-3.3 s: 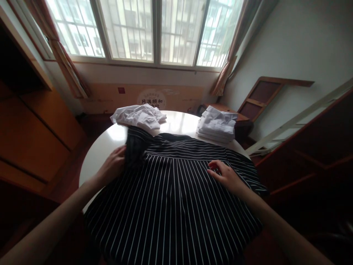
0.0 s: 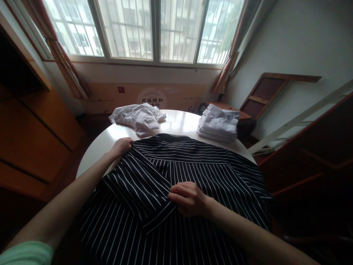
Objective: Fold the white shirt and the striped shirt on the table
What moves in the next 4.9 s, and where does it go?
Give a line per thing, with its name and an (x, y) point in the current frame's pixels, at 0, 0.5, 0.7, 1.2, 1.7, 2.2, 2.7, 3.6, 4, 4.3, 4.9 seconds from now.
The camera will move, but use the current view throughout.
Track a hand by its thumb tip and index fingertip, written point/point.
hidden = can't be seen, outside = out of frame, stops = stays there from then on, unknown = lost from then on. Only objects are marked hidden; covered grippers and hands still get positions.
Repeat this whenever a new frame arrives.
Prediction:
black shirt with white stripes: (175, 197) (176, 198) (176, 199) (176, 198) (176, 199) (176, 201) (176, 201) (174, 203) (168, 200) (168, 200) (162, 200)
left hand: (129, 145)/(132, 148) (128, 143)/(132, 143) (126, 142)/(129, 143) (131, 144)/(130, 144) (127, 141)/(125, 136) (106, 195)/(115, 175) (97, 178)/(104, 179) (123, 169)/(129, 167) (175, 177)/(177, 164) (165, 172)/(168, 160) (165, 171)/(167, 159)
right hand: (176, 201)/(169, 200) (181, 187)/(177, 188) (180, 189)/(175, 193) (178, 194)/(174, 196) (181, 190)/(177, 194) (180, 188)/(175, 191) (180, 187)/(174, 189) (179, 194)/(181, 199) (200, 178)/(196, 178) (255, 197)/(257, 192) (283, 185)/(293, 176)

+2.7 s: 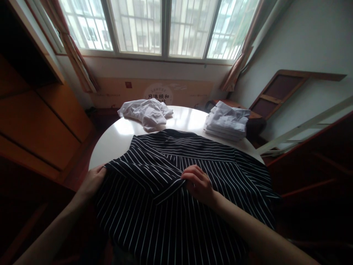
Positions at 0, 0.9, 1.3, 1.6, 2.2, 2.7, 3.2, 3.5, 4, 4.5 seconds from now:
black shirt with white stripes: (183, 193) (181, 194) (176, 191) (176, 191) (172, 189) (172, 190) stops
left hand: (109, 167)/(114, 168) (134, 159)/(138, 158) (181, 171)/(183, 158) (171, 165)/(175, 154) (172, 164)/(174, 154) (168, 155)/(168, 144) (169, 157)/(173, 154) (162, 173)/(168, 173) (169, 180)/(173, 180) (146, 160)/(145, 149)
right hand: (187, 180)/(181, 181) (185, 186)/(187, 191) (207, 173)/(202, 173) (261, 195)/(264, 191) (294, 185)/(305, 177) (236, 197)/(229, 185) (245, 196)/(239, 195) (254, 197)/(248, 195) (218, 160)/(214, 154) (202, 171)/(203, 159)

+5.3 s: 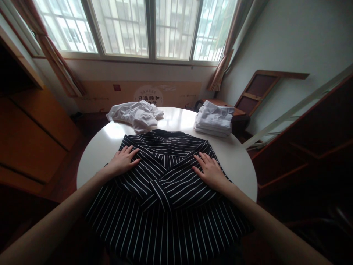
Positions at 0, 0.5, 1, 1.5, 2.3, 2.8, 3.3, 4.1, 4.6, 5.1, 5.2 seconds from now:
black shirt with white stripes: (168, 191) (168, 193) (168, 192) (169, 192) (172, 192) (168, 195) (170, 199) (167, 194) (165, 192) (162, 177) (162, 179)
left hand: (140, 159)/(139, 149) (152, 165)/(153, 154) (121, 152)/(120, 144) (128, 147)/(137, 140) (166, 139)/(167, 128) (133, 165)/(135, 160) (64, 190)/(63, 191) (74, 204)/(76, 201) (88, 141)/(87, 140) (115, 111)/(110, 107) (114, 122)/(108, 114)
right hand: (193, 167)/(194, 156) (168, 234)/(157, 200) (207, 146)/(209, 139) (213, 154)/(211, 153) (213, 155)/(211, 152) (170, 147)/(169, 140) (171, 148)/(170, 141) (178, 138)/(179, 136) (200, 134)/(200, 133) (210, 134)/(212, 132) (206, 139)/(208, 135)

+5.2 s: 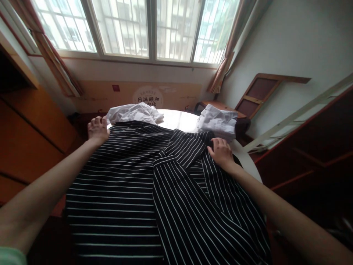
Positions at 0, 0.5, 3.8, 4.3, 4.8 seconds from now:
black shirt with white stripes: (163, 191) (164, 195) (167, 165) (166, 169) (163, 167)
left hand: (111, 127)/(105, 117) (98, 141)/(96, 143) unknown
right hand: (209, 146)/(211, 142) (211, 160)/(210, 154) (267, 205)/(264, 204) (266, 205)/(264, 201) (268, 209)/(267, 211)

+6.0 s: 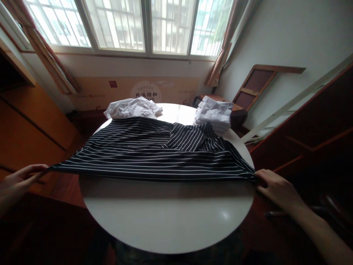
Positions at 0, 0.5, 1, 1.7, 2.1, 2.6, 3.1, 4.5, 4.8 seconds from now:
right hand: (259, 182)/(253, 178) (262, 183)/(255, 179) (254, 170)/(251, 170) (232, 151)/(233, 154) (232, 151)/(233, 154) (233, 155)/(235, 157) (194, 150)/(189, 145) (224, 163)/(224, 152) (225, 163)/(224, 152)

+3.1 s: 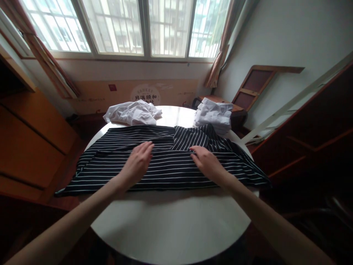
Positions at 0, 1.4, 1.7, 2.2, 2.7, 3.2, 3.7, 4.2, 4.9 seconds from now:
left hand: (150, 156)/(153, 146) (108, 160)/(107, 151) (138, 153)/(137, 142) (188, 164)/(189, 153) (187, 164)/(188, 153) (185, 161)/(186, 153) stops
right hand: (194, 155)/(189, 149) (226, 167)/(225, 155) (226, 166)/(226, 155) (223, 158)/(223, 152) (191, 134)/(189, 130) (205, 131)/(203, 129) (205, 129)/(203, 132) (202, 131)/(203, 124) (187, 140)/(185, 135)

